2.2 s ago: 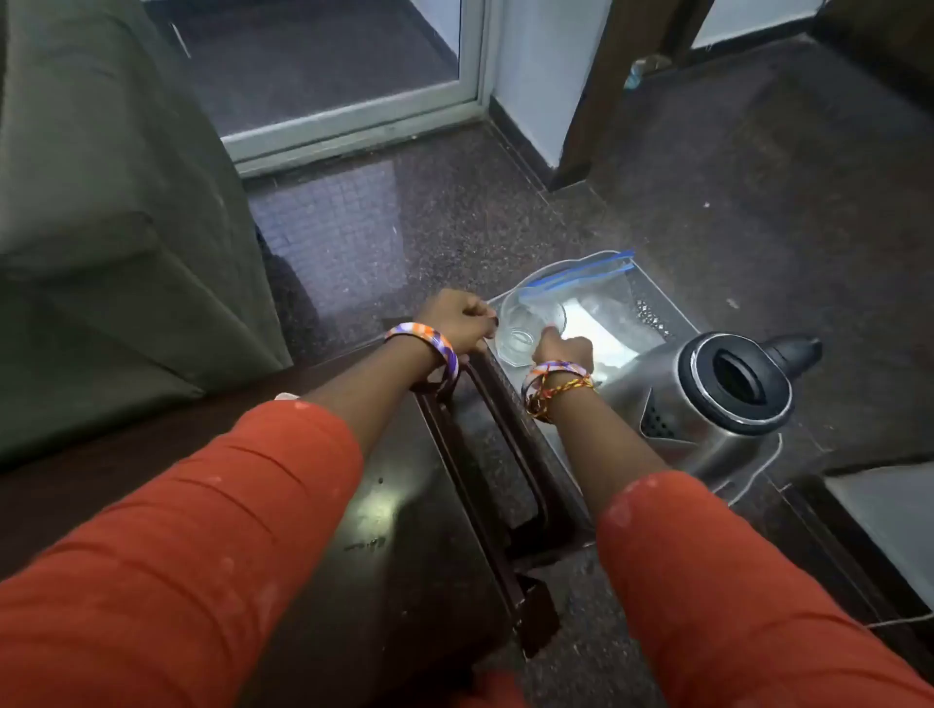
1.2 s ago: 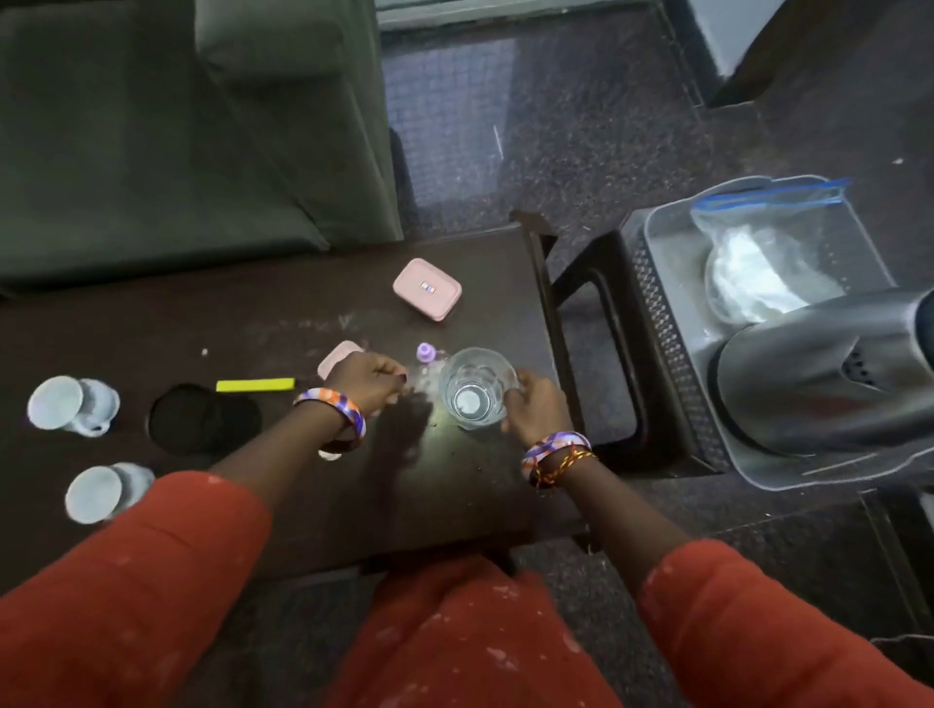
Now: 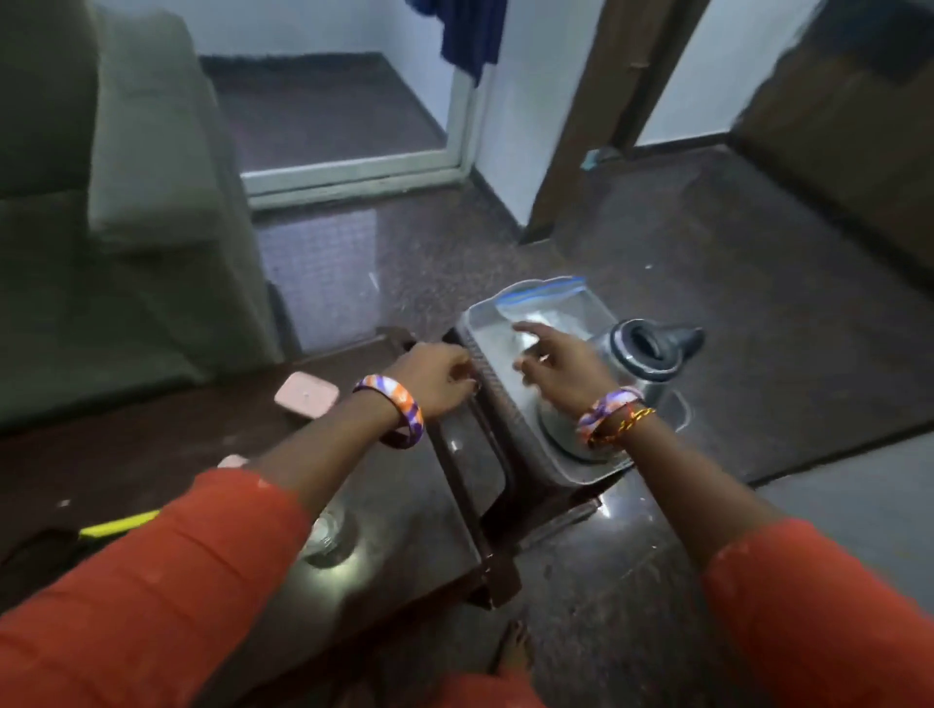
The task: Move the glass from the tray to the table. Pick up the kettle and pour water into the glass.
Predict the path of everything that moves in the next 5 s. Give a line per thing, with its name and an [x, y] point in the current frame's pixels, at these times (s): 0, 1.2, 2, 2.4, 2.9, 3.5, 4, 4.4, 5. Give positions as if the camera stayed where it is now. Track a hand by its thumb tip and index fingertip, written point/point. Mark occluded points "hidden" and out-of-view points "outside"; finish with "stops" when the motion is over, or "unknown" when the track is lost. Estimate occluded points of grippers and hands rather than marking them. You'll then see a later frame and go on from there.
clear glass mug: [327, 534] [327, 534] [327, 534] [309, 524] [297, 528] stops
steel electric kettle: [630, 372] [573, 385] [386, 472] [411, 505] [400, 502] [402, 498] [407, 497] [411, 493] [413, 490]
left hand: [474, 378]/[473, 367] [569, 304]/[562, 302] [310, 548]/[244, 518] [326, 532]/[280, 492] [323, 533]/[297, 509] [319, 533]/[299, 510] [329, 541]/[295, 509] [327, 543]/[293, 510] [308, 546]/[291, 515]
right hand: [522, 362]/[511, 328] [653, 342]/[656, 337] [417, 444]/[427, 439] [411, 481]/[431, 472] [360, 494]/[376, 469] [341, 492]/[352, 463] [345, 490]/[353, 462] [344, 483]/[355, 453] [340, 481]/[347, 453]

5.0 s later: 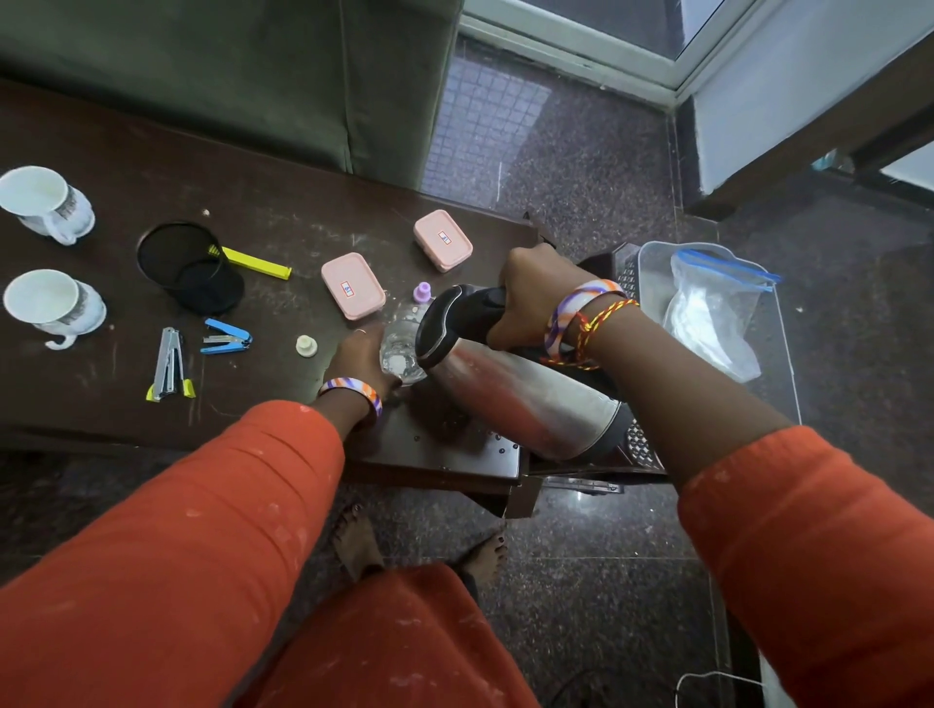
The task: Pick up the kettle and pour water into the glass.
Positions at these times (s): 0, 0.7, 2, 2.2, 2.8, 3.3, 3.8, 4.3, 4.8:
clear glass mug: [401, 356] [405, 356] [404, 357] [404, 357] [422, 363] stops
steel electric kettle: [518, 382] [520, 378] [524, 387] [521, 387] [552, 395] [796, 394] [768, 399] [726, 406] [743, 402]
left hand: [404, 373]/[399, 338] [409, 369]/[399, 344] [406, 397]/[390, 336] [406, 402]/[390, 337] [429, 338]/[421, 317] [680, 300]/[689, 308] [706, 376]/[685, 372] [683, 385]/[672, 379] [718, 364]/[707, 348]
right hand: [492, 334]/[525, 312] [493, 330]/[516, 301] [502, 342]/[532, 312] [500, 345]/[529, 318] [621, 386]/[644, 384] outside [885, 408]/[885, 392] [843, 435]/[845, 413] [894, 416]/[881, 351]

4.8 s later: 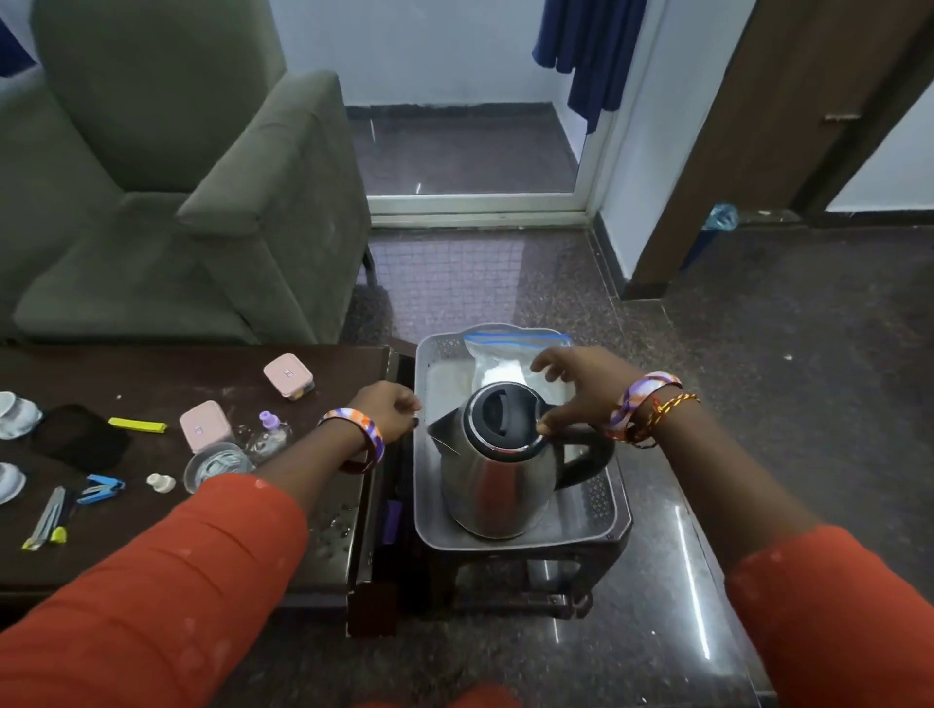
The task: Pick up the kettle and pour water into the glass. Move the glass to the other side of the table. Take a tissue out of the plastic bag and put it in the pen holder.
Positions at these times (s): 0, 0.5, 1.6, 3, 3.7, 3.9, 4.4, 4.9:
clear glass mug: [219, 466] [219, 466] [191, 452] [126, 429] stops
clear zip bag with blue seal: [511, 358] [511, 358] [511, 358] [511, 358] [511, 358] [511, 358] [519, 378] [516, 388]
left hand: [412, 418]/[417, 407] [244, 440]/[251, 428] [151, 455]/[155, 454] [91, 451]/[87, 457] [300, 321]/[317, 328] [395, 326]/[408, 331] [485, 335]/[492, 320] [471, 335]/[479, 327]
right hand: [536, 427]/[531, 370] [273, 445]/[277, 414] [202, 443]/[202, 435] [127, 416]/[135, 415] [314, 315]/[319, 322] [403, 321]/[417, 323] [537, 331]/[514, 326] [532, 340]/[531, 330]

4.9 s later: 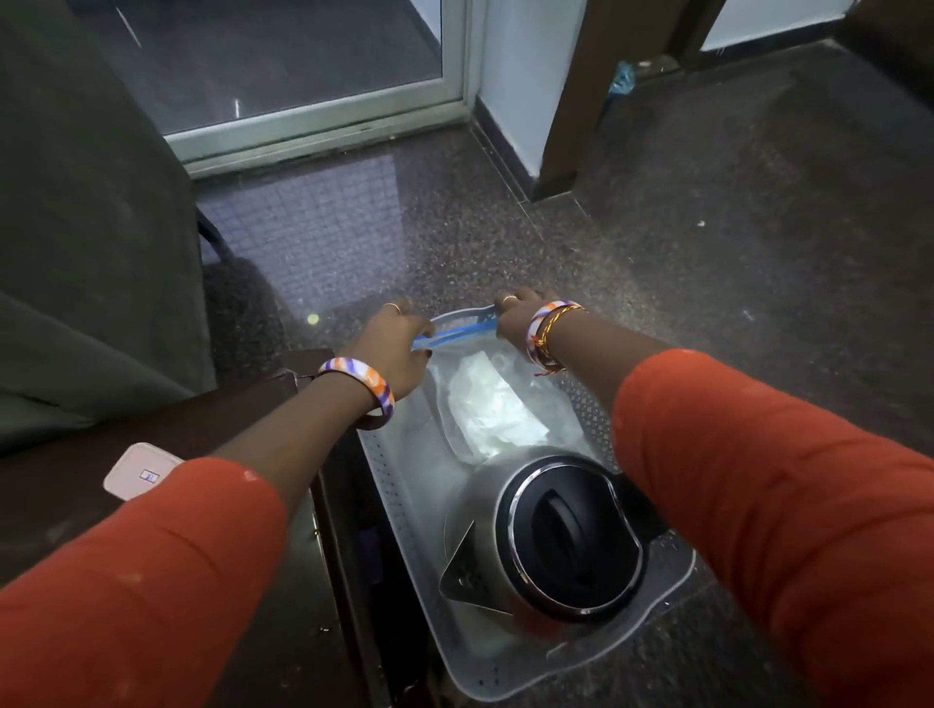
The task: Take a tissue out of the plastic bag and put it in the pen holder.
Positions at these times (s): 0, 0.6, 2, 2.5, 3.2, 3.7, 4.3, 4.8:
clear zip bag with blue seal: [493, 391] [420, 306] outside outside [49, 629] [227, 597] [176, 665] [151, 649]
bunch of white tissues: [490, 406] [400, 330] outside outside [107, 472] [275, 508] [192, 622] outside
left hand: [421, 352]/[425, 333] [361, 258]/[357, 254] unknown
right hand: [503, 328]/[492, 309] [427, 193]/[389, 226] outside outside [68, 516]/[128, 450] [255, 536]/[287, 502] [175, 627]/[174, 602] outside

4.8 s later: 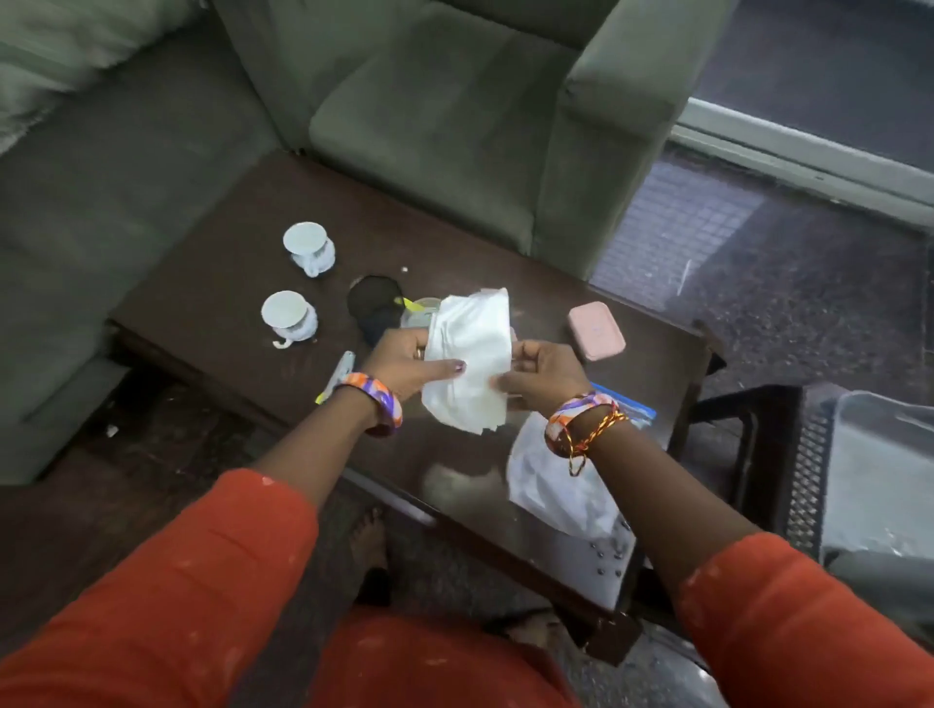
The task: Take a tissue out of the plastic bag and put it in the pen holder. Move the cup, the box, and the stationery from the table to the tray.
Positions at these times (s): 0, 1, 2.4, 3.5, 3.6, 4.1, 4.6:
clear zip bag with blue seal: [562, 474] [562, 474] [574, 454] [564, 450] [558, 453] [553, 472] [532, 459]
bunch of white tissues: [468, 359] [380, 281] stops
left hand: [459, 370]/[455, 352] [357, 282]/[367, 273] [548, 427]/[534, 422] [534, 425]/[541, 415] [532, 421]/[532, 407] [536, 472]/[548, 446] [518, 427]/[525, 415]
right hand: [492, 382]/[490, 363] [399, 281]/[399, 281] [619, 472]/[655, 459] [653, 434]/[632, 433] [614, 441]/[613, 442] [587, 459]/[593, 439] [567, 442]/[561, 422]

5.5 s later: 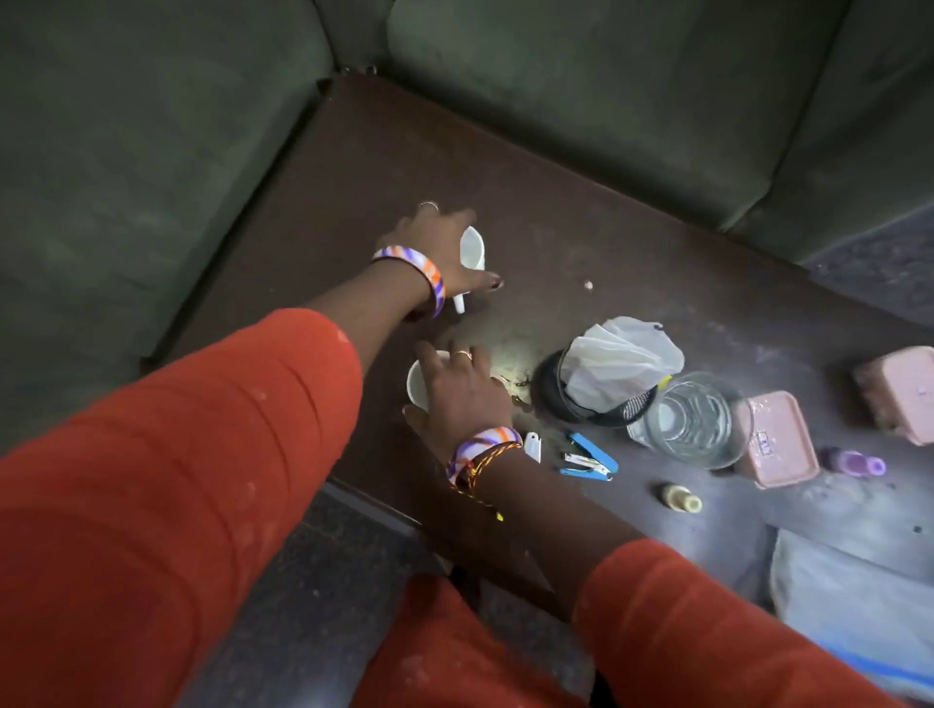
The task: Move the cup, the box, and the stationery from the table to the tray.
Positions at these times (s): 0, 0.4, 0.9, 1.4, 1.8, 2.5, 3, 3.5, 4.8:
white cup: [467, 255] [501, 203] hidden outside outside outside stops
white cup: [428, 382] [508, 395] hidden outside outside outside outside outside hidden
small pink box: [902, 394] [902, 394] [902, 394] [902, 394] [902, 394] [906, 391] [806, 384] [771, 404] outside
small pink box: [778, 439] [778, 439] [778, 439] hidden hidden [771, 416] [726, 427] [774, 454] outside
left hand: [495, 277]/[469, 214] [519, 237]/[508, 138] unknown
right hand: [403, 402]/[422, 342] [479, 424]/[506, 337] unknown

